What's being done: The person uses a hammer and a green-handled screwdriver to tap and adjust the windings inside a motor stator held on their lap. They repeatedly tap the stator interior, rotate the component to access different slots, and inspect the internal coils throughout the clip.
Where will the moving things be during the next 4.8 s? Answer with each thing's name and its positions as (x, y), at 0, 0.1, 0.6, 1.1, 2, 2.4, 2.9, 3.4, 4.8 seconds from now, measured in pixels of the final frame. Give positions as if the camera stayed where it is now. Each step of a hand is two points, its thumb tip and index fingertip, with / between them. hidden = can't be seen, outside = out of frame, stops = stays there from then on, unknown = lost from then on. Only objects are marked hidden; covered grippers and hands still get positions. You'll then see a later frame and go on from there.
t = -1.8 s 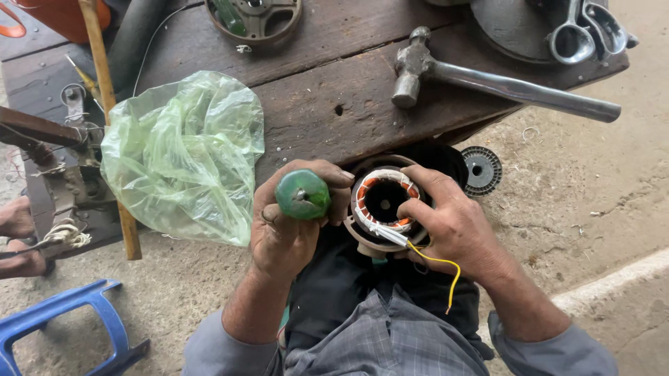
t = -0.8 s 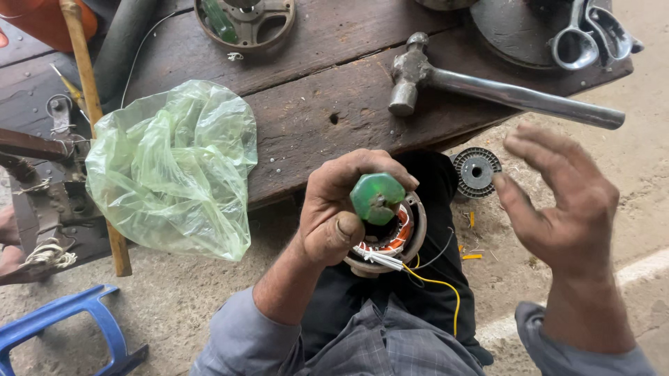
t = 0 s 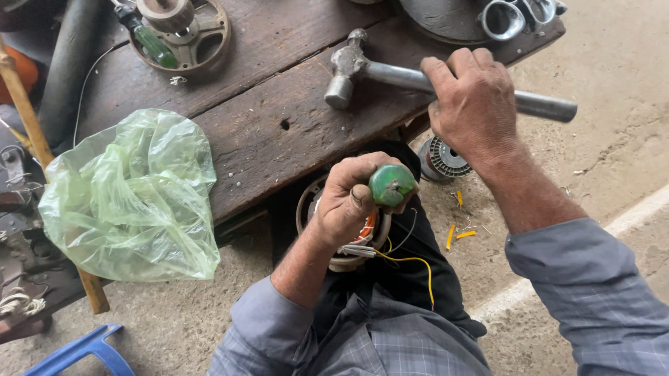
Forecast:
green-handled screwdriver: (391, 187) (388, 186) (398, 215) (400, 197) (392, 236) (390, 223) (388, 225) (274, 353) (316, 354)
steel ball-peen hammer: (423, 81) (418, 95) (548, 187) (644, 140) (568, 220) outside outside (583, 239) (520, 315)
left hand: (361, 199)/(408, 188) (360, 201)/(408, 192) (372, 227)/(413, 210) (373, 215)/(419, 195) (364, 248)/(404, 235) (359, 236)/(389, 232) (356, 238)/(393, 229) outside/(301, 329) outside/(338, 339)
right hand: (436, 103)/(429, 72) (435, 114)/(437, 92) (543, 197)/(573, 184) outside (588, 250)/(607, 225) outside (652, 247)/(660, 264) (520, 277)/(542, 271) (535, 356)/(569, 358)

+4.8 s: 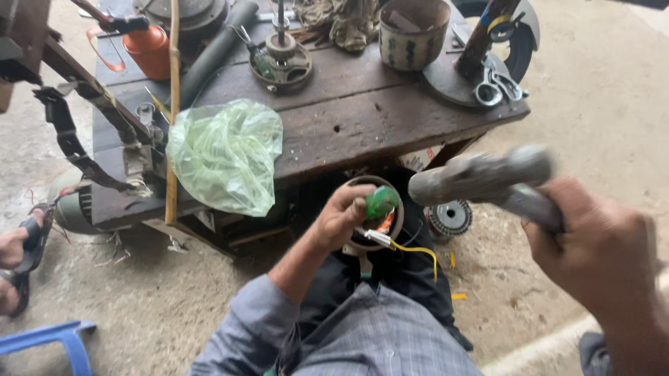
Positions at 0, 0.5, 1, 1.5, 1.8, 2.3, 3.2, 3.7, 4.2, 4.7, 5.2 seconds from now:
green-handled screwdriver: (379, 204) (359, 192) (377, 217) (379, 210) (373, 210) (381, 161) (379, 166) (366, 148) (378, 144) (380, 149) (387, 155)
steel ball-peen hammer: (512, 193) (558, 216) (491, 229) (487, 229) (606, 217) (570, 202) (528, 176) (467, 134) (500, 108) (579, 133) (551, 142)
left hand: (366, 205)/(389, 213) (340, 193)/(375, 203) (364, 220)/(385, 225) (373, 215)/(380, 222) (351, 212)/(378, 217) (361, 159)/(390, 169) (360, 154)/(390, 162) (352, 141)/(377, 157) (360, 137)/(379, 155) (360, 142)/(383, 155) (371, 148)/(389, 156)
right hand: (521, 207)/(540, 195) (519, 225)/(535, 196) (508, 237)/(512, 217) (528, 218)/(534, 203) (560, 219)/(574, 208) (528, 205)/(534, 194) (505, 180)/(514, 167) (481, 134)/(483, 125) (509, 126)/(511, 112) (545, 156)/(551, 150) (528, 154)/(544, 152)

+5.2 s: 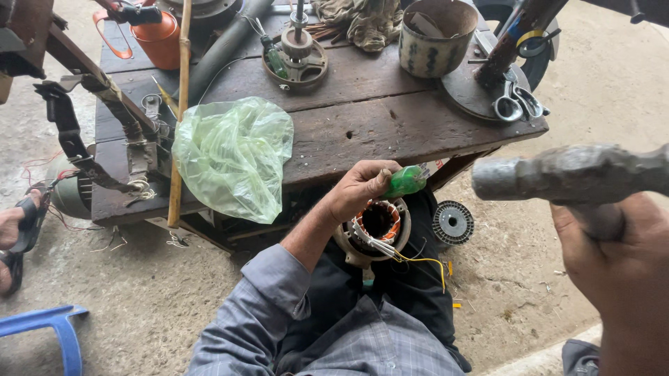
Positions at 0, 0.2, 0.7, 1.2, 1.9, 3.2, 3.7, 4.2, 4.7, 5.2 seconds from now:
green-handled screwdriver: (403, 183) (396, 181) (402, 168) (389, 169) (435, 191) (434, 171) (411, 206) (420, 216) (436, 223) (443, 227)
steel ball-peen hammer: (585, 193) (502, 196) (509, 184) (584, 220) (514, 261) (488, 209) (501, 257) (510, 257) (533, 255) (626, 228)
left hand: (388, 176)/(405, 182) (385, 175)/(405, 182) (385, 165)/(400, 175) (364, 167)/(396, 164) (420, 189)/(445, 192) (421, 176)/(448, 174) (404, 208)/(426, 212) (406, 215)/(438, 222) (426, 223)/(445, 223) (425, 229)/(449, 224)
right hand: (559, 202)/(576, 202) (533, 197)/(537, 183) (555, 189)/(555, 186) (546, 224)/(558, 218) (475, 276)/(477, 273) (460, 218)/(462, 222) (477, 274)/(484, 275) (487, 271)/(494, 270) (507, 265)/(526, 268) (593, 243)/(621, 247)

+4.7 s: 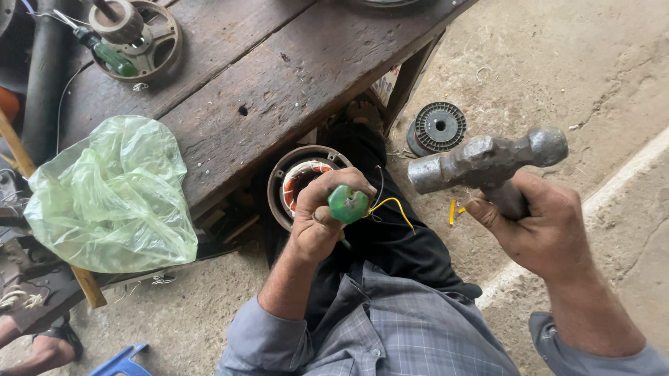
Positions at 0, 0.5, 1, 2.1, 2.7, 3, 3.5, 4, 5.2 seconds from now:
green-handled screwdriver: (347, 205) (362, 202) (358, 198) (352, 212) (360, 218) (303, 201) (299, 140) (326, 145) (305, 135)
steel ball-peen hammer: (497, 180) (594, 134) outside (554, 193) (496, 181) (621, 120) (486, 100) (482, 100) (467, 4)
left hand: (323, 220)/(368, 191) (334, 220)/(374, 189) (330, 220)/(365, 189) (327, 231)/(366, 199) (326, 232)/(366, 202) (270, 224)/(331, 189) (272, 167)/(313, 127) (317, 173)/(332, 130) (295, 159)/(304, 118)
right hand: (467, 204)/(492, 199) (549, 172)/(593, 164) (615, 170)/(638, 139) (521, 217)/(536, 198) (535, 187)/(538, 158) (542, 157)/(548, 119) (477, 141)/(502, 106) (467, 132)/(481, 86) (465, 65)/(475, 33)

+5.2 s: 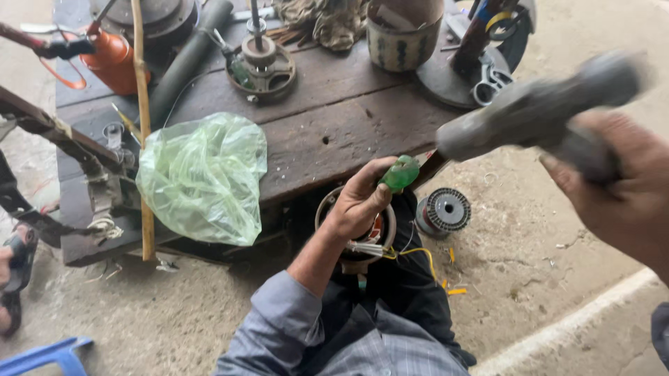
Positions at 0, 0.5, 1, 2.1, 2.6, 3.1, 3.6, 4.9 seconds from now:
green-handled screwdriver: (399, 174) (373, 168) (349, 171) (369, 176) (369, 179) (352, 219) (368, 238) (433, 182)
steel ball-peen hammer: (559, 125) (603, 160) (547, 166) (561, 157) (573, 106) (544, 195) (520, 209) (622, 224)
left hand: (387, 190)/(399, 163) (361, 182)/(383, 156) (325, 177)/(360, 162) (343, 175)/(373, 174) (345, 180)/(374, 175) (333, 237)/(353, 209) (352, 251)/(375, 229) (407, 201)/(432, 183)
right hand: (550, 159)/(559, 142) (564, 183)/(573, 162) (514, 183)/(517, 165) (512, 137)/(520, 121) (540, 154)/(549, 144) (516, 215)/(516, 195) (508, 233)/(508, 209) (587, 232)/(600, 217)

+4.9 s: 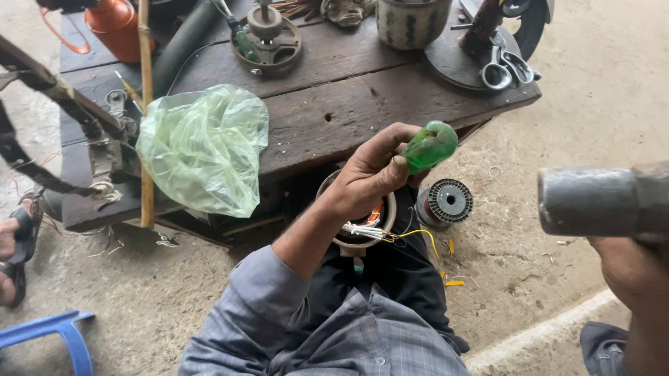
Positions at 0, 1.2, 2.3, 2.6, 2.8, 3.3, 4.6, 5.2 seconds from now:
green-handled screwdriver: (426, 148) (414, 157) (346, 213) (361, 216) (359, 215) (368, 216) (363, 156) (368, 164)
steel ball-peen hammer: (617, 204) (597, 169) (531, 206) (507, 208) (481, 210) (567, 220) (529, 168) (468, 143)
left hand: (399, 165)/(426, 151) (391, 161)/(416, 156) (324, 224)/(353, 201) (341, 225)/(369, 206) (343, 226)/(369, 206) (351, 230)/(376, 210) (343, 142)/(374, 159) (357, 143)/(381, 167)
right hand: (581, 212)/(595, 197) (556, 141)/(563, 124) (504, 214)/(513, 196) (493, 218)/(500, 193) (482, 212)/(488, 182) (541, 190)/(541, 167) (507, 184)/(519, 168) (503, 159)/(505, 142)

